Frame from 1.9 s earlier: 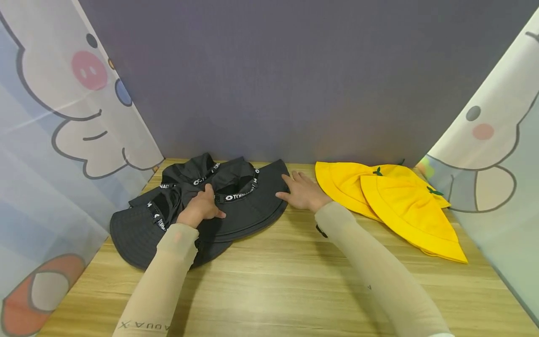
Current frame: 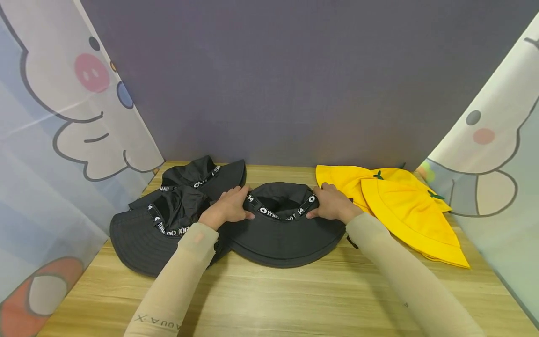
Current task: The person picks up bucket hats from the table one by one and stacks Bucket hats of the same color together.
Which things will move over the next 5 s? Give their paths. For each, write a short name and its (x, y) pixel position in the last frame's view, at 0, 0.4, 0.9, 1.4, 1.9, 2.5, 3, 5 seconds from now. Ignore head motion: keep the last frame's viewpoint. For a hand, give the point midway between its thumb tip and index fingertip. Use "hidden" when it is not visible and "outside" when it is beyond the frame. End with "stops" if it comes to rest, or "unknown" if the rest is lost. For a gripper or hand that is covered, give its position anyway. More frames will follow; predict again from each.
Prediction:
black bucket hat with lettered band: (282, 223) (292, 232) (298, 240) (300, 242) (301, 243) (307, 241) stops
black bucket hat with lettered band: (170, 230) (170, 230) (170, 230) (170, 230) (170, 230) (170, 230) (170, 230) (183, 228)
left hand: (252, 205) (262, 213) (270, 221) (278, 239) (282, 246) (263, 234) (218, 209) unknown
right hand: (311, 206) (322, 216) (330, 225) (323, 239) (325, 244) (325, 244) (330, 244) (229, 215)

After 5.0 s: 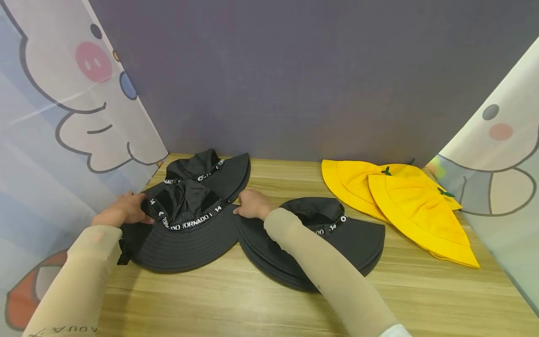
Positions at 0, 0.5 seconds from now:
right hand: (233, 210) (224, 202)

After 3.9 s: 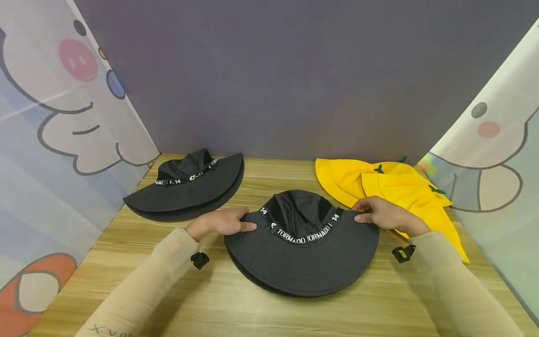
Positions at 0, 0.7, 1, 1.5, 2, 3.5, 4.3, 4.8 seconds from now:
black bucket hat with lettered band: (302, 242) (300, 245) (295, 242) (291, 235) stops
left hand: (250, 228) (251, 236) (246, 229) (246, 215) (258, 224) (244, 215) (182, 185) (156, 191)
right hand: (356, 221) (351, 227) (347, 230) (342, 230) (343, 227) (323, 238) stops

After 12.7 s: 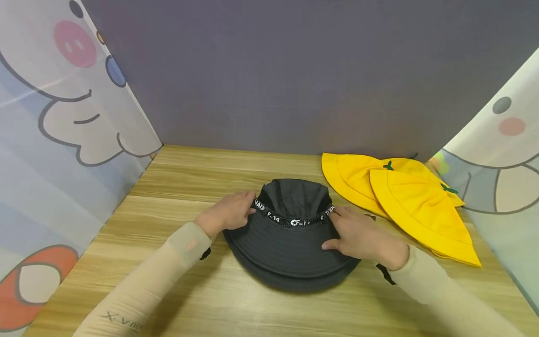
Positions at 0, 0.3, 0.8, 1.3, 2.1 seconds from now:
black bucket hat with lettered band: (296, 229) (296, 229) (295, 230) (290, 226) (260, 203)
left hand: (253, 208) (254, 207) (273, 233) (273, 228) (258, 210)
right hand: (329, 233) (325, 235) (325, 236) (316, 230) (321, 209)

